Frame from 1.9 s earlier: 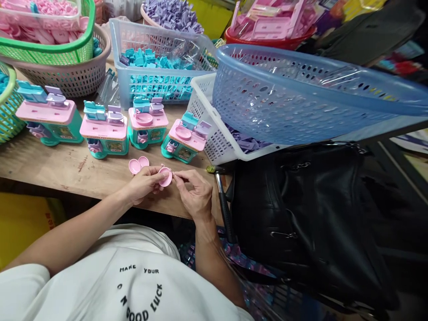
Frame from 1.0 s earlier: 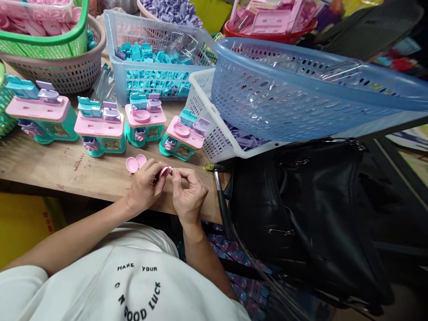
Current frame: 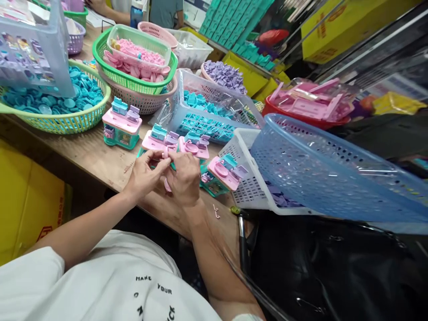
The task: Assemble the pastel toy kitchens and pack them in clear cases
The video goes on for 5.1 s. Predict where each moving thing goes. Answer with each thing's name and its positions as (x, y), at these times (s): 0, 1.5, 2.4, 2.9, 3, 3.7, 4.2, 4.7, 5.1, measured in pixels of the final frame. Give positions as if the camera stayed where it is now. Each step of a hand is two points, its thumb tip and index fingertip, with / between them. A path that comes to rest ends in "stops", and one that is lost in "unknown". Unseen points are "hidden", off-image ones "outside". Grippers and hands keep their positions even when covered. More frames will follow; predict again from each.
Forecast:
pink toy plate: (166, 155) (150, 139) (157, 138) stops
pink toy plate: (172, 181) (172, 181) (169, 188) (183, 193) (182, 192) (183, 187) (183, 184) (178, 183) (128, 157)
left hand: (170, 157)/(168, 157) (151, 135)/(154, 132) (174, 186)/(168, 185) (197, 190)/(193, 189) (195, 189)/(189, 191) (191, 187)/(185, 187) (185, 186)/(185, 185) (180, 186)/(180, 185) (129, 150)/(131, 154)
right hand: (165, 160)/(163, 154) (152, 144)/(147, 148) (200, 194)/(197, 196) (190, 191)/(187, 193) (189, 192)/(186, 192) (191, 188)/(192, 188) (190, 185)/(186, 186) (187, 184)/(183, 191) (127, 157)/(122, 153)

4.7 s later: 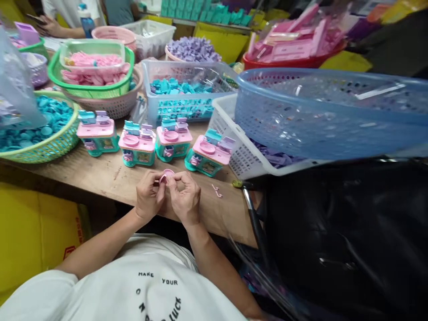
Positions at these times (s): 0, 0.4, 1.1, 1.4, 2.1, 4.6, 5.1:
pink toy plate: (165, 178) (103, 170) (85, 137) (88, 137) (95, 135) hidden hidden
left hand: (167, 181)/(168, 180) (104, 162)/(111, 164) (89, 148)/(85, 138) (93, 147)/(93, 138) (90, 128)/(99, 123) (308, 54)/(300, 62) unknown
right hand: (172, 177)/(170, 185) (106, 169)/(101, 166) (92, 134)/(93, 136) (97, 133)/(98, 136) (97, 134)/(101, 136) (409, 67)/outside unknown

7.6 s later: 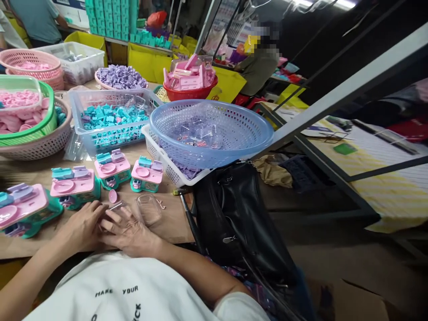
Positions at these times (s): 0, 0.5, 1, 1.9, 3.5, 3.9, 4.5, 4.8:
clear plastic case: (118, 218) (96, 227) stops
clear plastic case: hidden hidden (195, 140) (173, 141) (171, 206) hidden hidden hidden
blue oval perforated basket: (211, 132) (211, 132) (218, 124) outside stops
right hand: (110, 241)/(97, 238) (185, 139)/(202, 142) (191, 159)/(200, 149) (172, 163)/(173, 156) (168, 216)/(175, 216) (91, 197)/(82, 187) outside outside

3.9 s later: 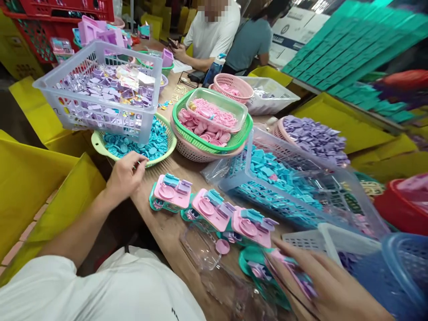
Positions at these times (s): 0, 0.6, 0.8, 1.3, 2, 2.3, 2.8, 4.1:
handful of teal toy discs: hidden hidden hidden (150, 148) (133, 150) (144, 148) (139, 148) (137, 150)
left hand: (147, 165)/(150, 167) (134, 141)/(134, 138) (132, 141)/(133, 138) (144, 135)/(153, 138) (141, 141)/(143, 138) (145, 136)/(152, 140) (142, 137)/(146, 139) (143, 140)/(146, 140)
right hand: (271, 259)/(260, 233) (155, 150)/(153, 146) (158, 148)/(155, 145) (153, 133)/(153, 140) (157, 141)/(158, 138) (146, 135)/(149, 139) (155, 159)/(154, 157) (158, 162)/(160, 160)

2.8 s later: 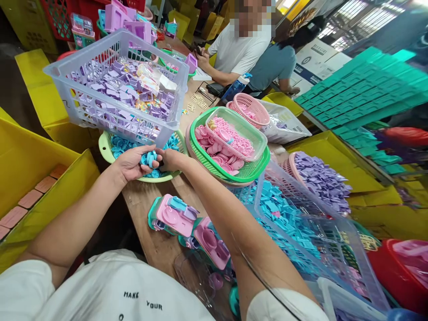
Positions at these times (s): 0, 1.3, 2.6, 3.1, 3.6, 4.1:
handful of teal toy discs: (149, 160) (148, 161) (149, 161) (142, 161) (149, 241) (151, 243)
teal toy disc: hidden hidden hidden (196, 173) (186, 221) (186, 222)
left hand: (155, 148)/(160, 152) (156, 152)/(160, 153) (158, 151)/(161, 153) (148, 149)/(157, 153) (165, 231)/(167, 240) (164, 236)/(169, 244)
right hand: (162, 170)/(160, 167) (164, 174)/(167, 172) (169, 162)/(168, 159) (194, 175)/(193, 177) (190, 221)/(187, 223) (192, 221)/(187, 220)

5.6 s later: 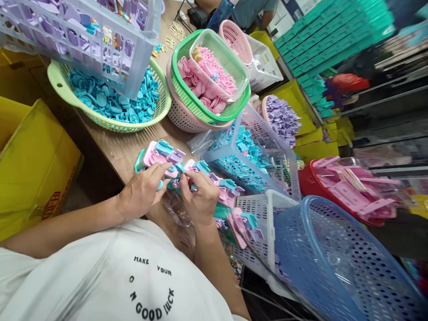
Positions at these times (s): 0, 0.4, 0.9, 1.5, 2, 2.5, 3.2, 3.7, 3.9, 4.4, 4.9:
handful of teal toy discs: (160, 185) hidden hidden hidden hidden (181, 202) (187, 198) (185, 195) (186, 194) (189, 195) (190, 198)
teal toy disc: (172, 171) (171, 167) (173, 168) (174, 166) (173, 165) stops
teal toy disc: hidden hidden hidden hidden hidden (238, 212) (218, 194) (208, 185) (208, 183) (207, 182) (213, 186)
left hand: (166, 179)/(174, 168) (165, 168)/(175, 156) (163, 171)/(174, 161) (163, 172)/(169, 168) (164, 173)/(168, 171) (200, 201)/(201, 203) (198, 199)/(202, 200) (196, 197)/(199, 199) (201, 195)/(198, 199) (208, 182)/(199, 193) (207, 187)/(204, 192)
right hand: (182, 174)/(178, 175) (180, 169)/(179, 175) (179, 170)/(178, 171) (180, 173)/(179, 167) (175, 173)/(173, 166) (242, 200)/(228, 194) (206, 188)/(202, 185) (212, 186)/(208, 183) (211, 184)/(206, 184) (209, 184)/(203, 184) (196, 205)/(191, 196)

